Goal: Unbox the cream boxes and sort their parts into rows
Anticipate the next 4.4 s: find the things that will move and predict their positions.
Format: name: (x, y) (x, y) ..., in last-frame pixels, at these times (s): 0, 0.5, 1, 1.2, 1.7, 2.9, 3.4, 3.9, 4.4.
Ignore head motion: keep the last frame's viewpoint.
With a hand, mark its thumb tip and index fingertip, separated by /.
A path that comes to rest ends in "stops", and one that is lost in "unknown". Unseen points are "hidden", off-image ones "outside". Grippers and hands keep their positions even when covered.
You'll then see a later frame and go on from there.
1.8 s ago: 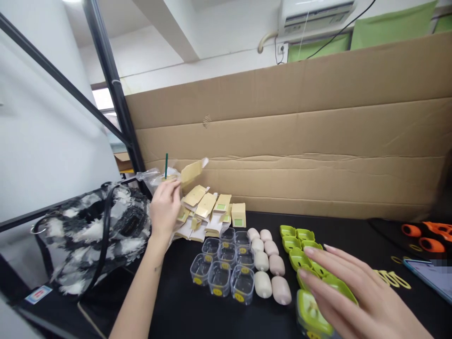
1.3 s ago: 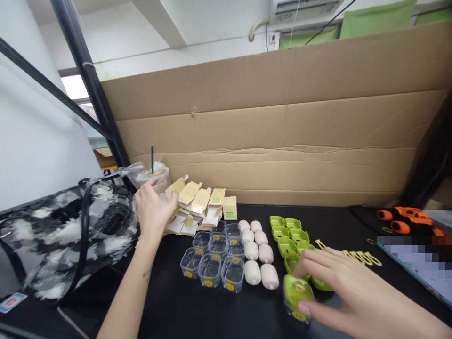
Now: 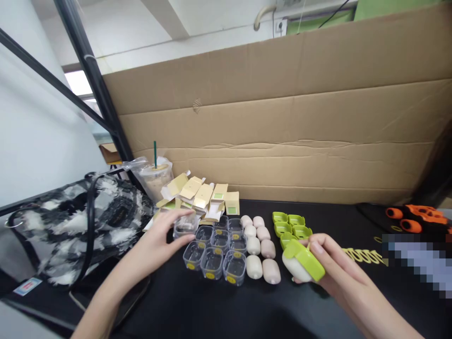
green plastic lid: (305, 258) (299, 257) (292, 259) (289, 266) (290, 266) (322, 239) (321, 237) (283, 254) (282, 262)
clear plastic container: (186, 225) (178, 253) stops
white egg-shaped sponge: (296, 268) (290, 268) (283, 268) (284, 278) (285, 277) (258, 205) (257, 208) stops
yellow loop strap: (309, 247) (305, 246) (306, 251) hidden hidden (347, 259) (341, 242) (294, 251) (294, 261)
left hand: (195, 234)/(195, 214) (189, 247)/(186, 218) (279, 234)/(304, 271) (285, 256)/(281, 258) (309, 289)/(289, 243) (266, 204)/(263, 200) (268, 203)/(265, 198) (299, 264)/(291, 254) (291, 275)/(289, 264)
right hand: (313, 242)/(306, 253) (309, 244)/(302, 255) (309, 261)/(301, 253) (296, 284)/(288, 254) (311, 291)/(291, 267) (318, 251)/(319, 220) (314, 248)/(320, 221) (297, 265)/(292, 252) (295, 263)/(299, 273)

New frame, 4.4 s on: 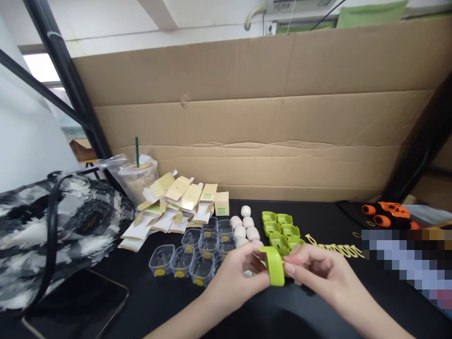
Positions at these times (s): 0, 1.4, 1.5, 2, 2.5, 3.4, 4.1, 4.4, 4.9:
green plastic lid: (273, 266) (265, 204) (264, 206) (270, 209) (280, 209) stops
yellow loop strap: (285, 265) (275, 274) (275, 274) (277, 273) (283, 267) hidden hidden hidden hidden
cream cardboard box: (222, 204) (222, 204) (222, 204) (222, 204) (222, 204) (222, 204) (242, 193) (262, 230) (254, 243)
left hand: (282, 279)/(279, 267) (273, 285)/(269, 279) (271, 285)/(268, 278) (272, 280)/(270, 274) (278, 274)/(267, 254) (285, 306)/(288, 298) (260, 258)/(266, 251) (263, 247)/(261, 209) (248, 251)/(254, 223)
right hand: (285, 266)/(289, 275) (264, 205)/(265, 202) (263, 208)/(265, 204) (263, 208)/(262, 203) (287, 257)/(282, 257) (260, 205)/(258, 201) (243, 194)/(241, 182) (271, 242)/(267, 215) (285, 273)/(271, 261)

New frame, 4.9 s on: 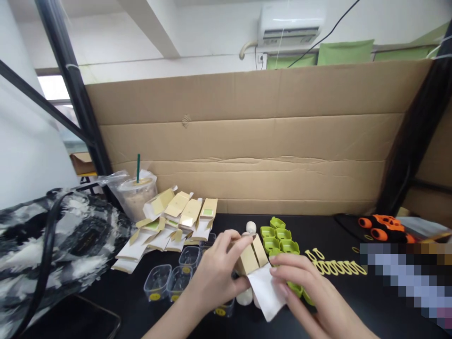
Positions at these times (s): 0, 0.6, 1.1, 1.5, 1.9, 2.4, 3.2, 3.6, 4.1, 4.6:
cream cardboard box: (253, 259) (260, 258) (253, 249) (239, 235) (239, 236) (255, 260) (255, 260) (273, 281) (254, 243) (190, 214)
green lid with loop and sponge: hidden hidden (266, 268) (300, 262) (291, 308) (293, 312) stops
clear plastic container: hidden hidden hidden (280, 258) (293, 328) stops
left hand: (247, 269)/(252, 239) (246, 270)/(264, 269) (245, 263)/(251, 273) (231, 242)/(229, 226) (242, 236)/(231, 223) (260, 260)/(255, 245) (250, 245)/(259, 251) (277, 282)/(257, 256) (227, 235)/(224, 231) (251, 267)/(248, 279)
right hand: (284, 291)/(270, 278) (275, 271)/(267, 266) (281, 283)/(276, 287) (312, 270)/(320, 279) (302, 298)/(297, 301) (294, 288)/(270, 275) (296, 309)/(285, 318) (301, 326)/(284, 338) (278, 255)/(259, 247) (181, 205)/(178, 197)

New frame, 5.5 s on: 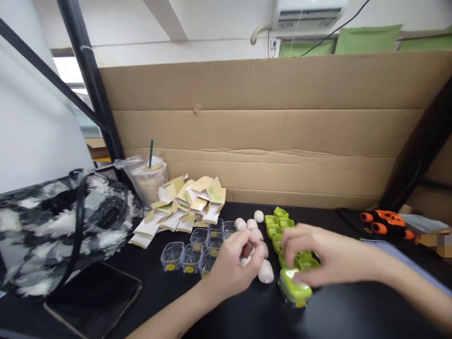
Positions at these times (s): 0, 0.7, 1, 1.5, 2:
green lid with loop and sponge: (295, 283) (292, 285) (286, 269) (303, 246) (303, 265)
clear plastic container: (295, 299) (293, 303) (283, 284) (225, 235) (173, 230)
left hand: (260, 248)/(257, 258) (306, 328)/(291, 263) (292, 300)/(274, 244) (226, 249)/(228, 217) (181, 238)/(180, 224)
right hand: (287, 270)/(286, 264) (292, 269)/(291, 277) (293, 258)/(286, 264) (310, 234)/(305, 244) (309, 245)/(303, 256)

